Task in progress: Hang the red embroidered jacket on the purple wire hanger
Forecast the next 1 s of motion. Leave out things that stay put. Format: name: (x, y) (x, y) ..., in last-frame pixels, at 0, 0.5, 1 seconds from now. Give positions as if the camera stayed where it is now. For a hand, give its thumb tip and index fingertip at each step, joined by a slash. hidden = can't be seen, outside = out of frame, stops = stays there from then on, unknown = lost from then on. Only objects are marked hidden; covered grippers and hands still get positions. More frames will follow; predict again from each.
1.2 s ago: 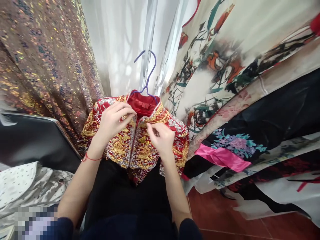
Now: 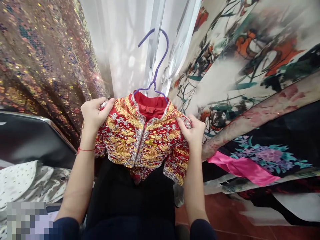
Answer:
right hand: (177, 118)/(186, 126) (151, 128)/(149, 132) (146, 129)/(144, 137)

